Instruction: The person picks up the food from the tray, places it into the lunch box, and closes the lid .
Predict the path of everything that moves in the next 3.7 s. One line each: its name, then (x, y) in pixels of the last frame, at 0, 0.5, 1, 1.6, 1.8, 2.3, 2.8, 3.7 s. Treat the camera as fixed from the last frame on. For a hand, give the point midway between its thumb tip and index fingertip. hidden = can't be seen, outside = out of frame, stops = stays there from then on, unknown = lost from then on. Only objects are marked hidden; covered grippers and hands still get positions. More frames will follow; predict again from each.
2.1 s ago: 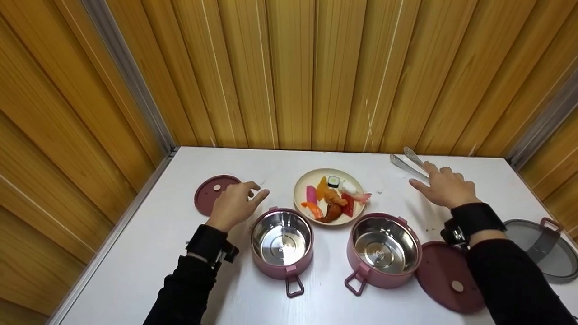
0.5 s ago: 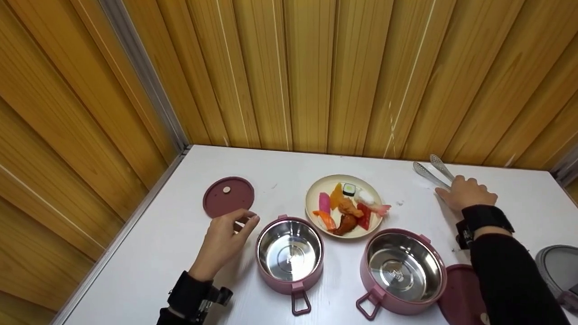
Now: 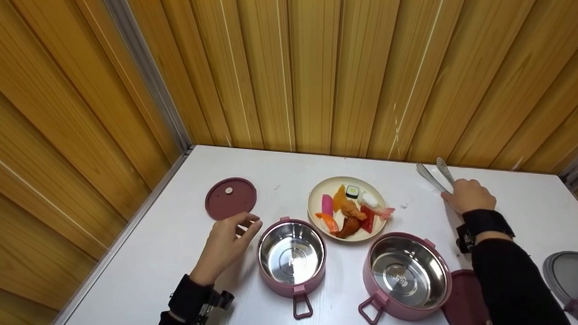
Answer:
metal tongs: (446, 183) (450, 188) (457, 189) (455, 193) (456, 193) (457, 191) (446, 185) hidden
left hand: (266, 226) (262, 221) (259, 217) (261, 217) (262, 217) (266, 220) (268, 221) unknown
right hand: (457, 199) (459, 200) (470, 199) (469, 198) (468, 200) (468, 200) (455, 194) unknown

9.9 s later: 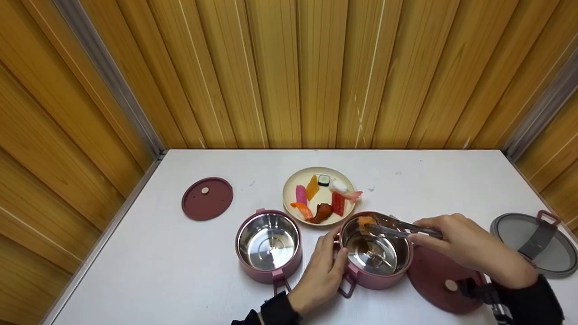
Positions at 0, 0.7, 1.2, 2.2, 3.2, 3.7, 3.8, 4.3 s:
metal tongs: (406, 230) (400, 235) (396, 237) (400, 235) (402, 220) (390, 202) (387, 198) (371, 194)
golden fried chicken piece: (369, 225) (370, 232) (368, 233) (372, 240) stops
right hand: (412, 239) (406, 243) (401, 246) (407, 242) (409, 226) (397, 209) (395, 206) (383, 202)

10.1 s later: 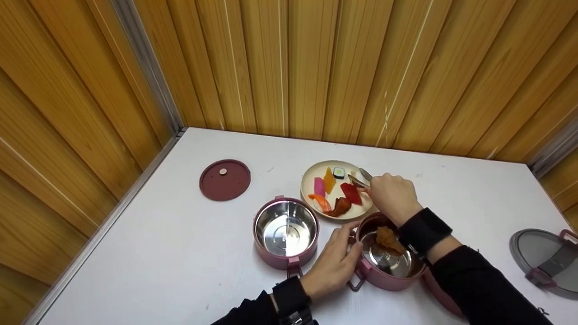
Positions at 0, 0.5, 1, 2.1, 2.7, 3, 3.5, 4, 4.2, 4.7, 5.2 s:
metal tongs: (368, 182) (370, 184) (376, 182) (377, 182) (374, 185) (373, 186) (372, 187) (372, 186) (374, 185) (381, 181) (385, 179)
right hand: (380, 193) (382, 194) (386, 195) (385, 194) (383, 197) (383, 198) (383, 197) (384, 196) (385, 195) (390, 192) (393, 191)

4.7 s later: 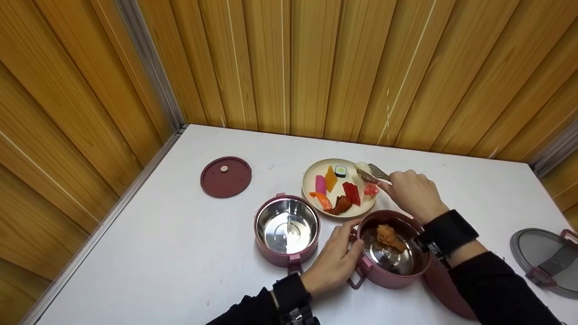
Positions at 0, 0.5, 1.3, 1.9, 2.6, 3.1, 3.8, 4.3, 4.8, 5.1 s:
metal tongs: (383, 180) (386, 178) (401, 183) (411, 190) (419, 206) (424, 219) (420, 241) (416, 246) (413, 250) (410, 251)
shrimp sushi with pink tail: (367, 177) (368, 174) (378, 178) (385, 183) (391, 199) (395, 210) (391, 233) (383, 243) (382, 246) (381, 247)
right hand: (391, 191) (395, 190) (409, 196) (419, 203) (427, 217) (432, 229) (430, 248) (424, 256) (420, 259) (417, 259)

